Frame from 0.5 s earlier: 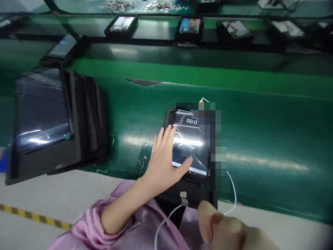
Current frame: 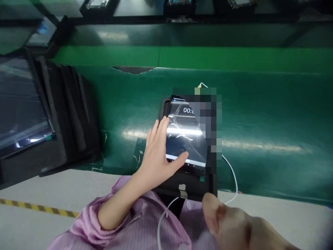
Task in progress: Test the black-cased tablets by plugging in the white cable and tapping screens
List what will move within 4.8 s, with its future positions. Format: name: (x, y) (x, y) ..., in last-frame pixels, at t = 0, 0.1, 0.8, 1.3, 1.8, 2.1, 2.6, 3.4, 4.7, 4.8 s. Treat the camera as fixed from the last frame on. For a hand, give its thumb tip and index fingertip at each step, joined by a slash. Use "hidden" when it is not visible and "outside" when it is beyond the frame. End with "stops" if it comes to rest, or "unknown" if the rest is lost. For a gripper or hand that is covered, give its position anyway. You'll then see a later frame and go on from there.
black tablet: (189, 134) (189, 134) (189, 134) (189, 134) (189, 134) (189, 134) (189, 134) (189, 134) (228, 17) (230, 4)
black foam tray: (187, 147) (187, 147) (187, 147) (187, 147) (187, 147) (187, 147) (187, 147) (187, 147) (225, 34) (227, 19)
white cable: hidden hidden (237, 182) (238, 181) (237, 179) (238, 171) (238, 175) (238, 176) (268, 153) (273, 153)
left hand: (185, 151)/(171, 117) (186, 154)/(172, 117) (183, 155)/(169, 117) (184, 160)/(169, 117) (184, 164)/(172, 118) (184, 173)/(172, 126) (182, 168)/(168, 126) (184, 172)/(170, 124) (196, 78)/(194, 54) (198, 66)/(194, 43)

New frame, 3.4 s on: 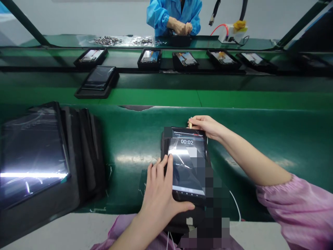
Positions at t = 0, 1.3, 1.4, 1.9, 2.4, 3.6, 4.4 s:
black tablet: (187, 164) (203, 89) (203, 80) (215, 75) stops
black foam tray: (187, 176) (203, 96) (202, 87) (217, 82) stops
black tablet: (99, 77) (99, 77) (99, 77) (126, 75) (152, 91) (175, 159) (176, 157)
black foam tray: (97, 83) (97, 83) (97, 83) (124, 82) (151, 104) (176, 180) (177, 177)
white cable: (235, 203) (255, 177) (258, 176) (261, 161) (249, 180) (223, 185) (224, 185)
left hand: (188, 203)/(171, 155) (187, 113)/(183, 98) (187, 104)/(182, 90) (135, 95)/(130, 90) (166, 115)/(162, 115) (176, 192)/(156, 160) (175, 191)/(156, 159)
right hand: (183, 121)/(191, 125) (251, 112)/(256, 117) (257, 113)/(256, 117) (254, 111)/(252, 115) (253, 114)/(249, 113) (176, 113)/(181, 115) (175, 116)/(179, 118)

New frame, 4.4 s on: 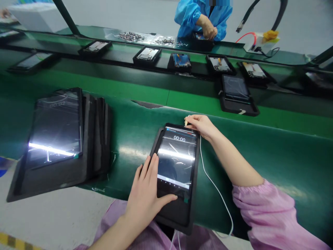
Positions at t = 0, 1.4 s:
left hand: (170, 190)/(158, 156) (166, 177)/(156, 150)
right hand: (183, 118)/(186, 121) outside/(177, 239)

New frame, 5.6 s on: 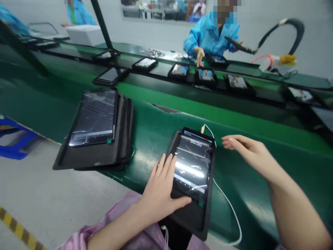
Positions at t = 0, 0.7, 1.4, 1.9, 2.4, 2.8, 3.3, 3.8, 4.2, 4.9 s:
black tablet: (192, 163) (192, 163) (192, 163) (192, 163) (192, 163) (197, 156) (226, 98) (246, 100) stops
black foam tray: (189, 181) (189, 181) (189, 181) (189, 181) (189, 181) (194, 172) (227, 104) (246, 106) stops
black tablet: (110, 75) (110, 75) (110, 75) (110, 75) (110, 75) (110, 75) (110, 75) (110, 75) (153, 79) (217, 136)
black foam tray: (109, 78) (109, 78) (109, 78) (109, 78) (109, 78) (109, 78) (109, 78) (109, 78) (152, 82) (201, 140)
white cable: (233, 208) (214, 160) (203, 131) (226, 196) (229, 189) (247, 185) (248, 182) (249, 181) (248, 180) (245, 206)
left hand: (188, 198)/(176, 159) (180, 174)/(178, 156) (193, 194)/(181, 155) (182, 201)/(181, 154) (183, 205)/(182, 156) (182, 211)/(178, 155) (215, 123)/(208, 98) (161, 98)/(158, 94) (153, 97)/(150, 93) (203, 163)/(197, 161)

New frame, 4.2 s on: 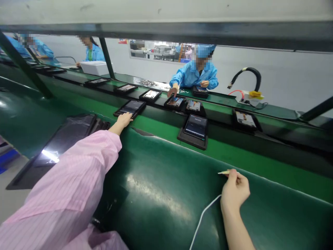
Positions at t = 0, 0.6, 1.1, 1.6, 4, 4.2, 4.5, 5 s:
black tablet: (131, 108) (155, 147) (158, 200) (156, 208) (153, 238) (153, 236) (158, 193) (156, 189)
black foam tray: (130, 110) (151, 155) (146, 207) (149, 200) stops
white cable: (204, 211) (192, 241) outside outside hidden outside (175, 192) (183, 244)
left hand: (134, 121)/(132, 117) (160, 188)/(157, 186) (130, 240)/(133, 201) (130, 249)/(131, 190) (112, 204)/(130, 209) (114, 202)/(131, 205) (148, 160)/(151, 172) (142, 183)/(144, 163)
right hand: (232, 168)/(230, 174) (221, 169)/(220, 173) (178, 174)/(180, 180) (178, 173)/(177, 181) unknown

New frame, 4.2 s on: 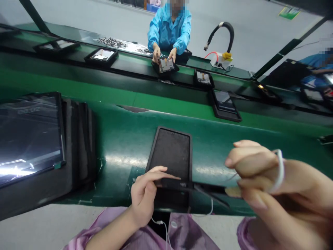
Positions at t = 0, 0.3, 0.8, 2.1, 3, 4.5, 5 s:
black tablet: (198, 191) (177, 160) (172, 158) stops
white cable: (212, 207) (203, 153) (210, 184) hidden hidden hidden (202, 189)
left hand: (151, 183)/(167, 178) (163, 135)/(165, 145) (159, 157)/(153, 140) (162, 166)/(152, 145) (167, 164)/(160, 144) (171, 167)/(161, 143) (171, 175)/(160, 148)
right hand: (238, 181)/(256, 203) (184, 114)/(191, 123) (192, 140)/(188, 142) unknown

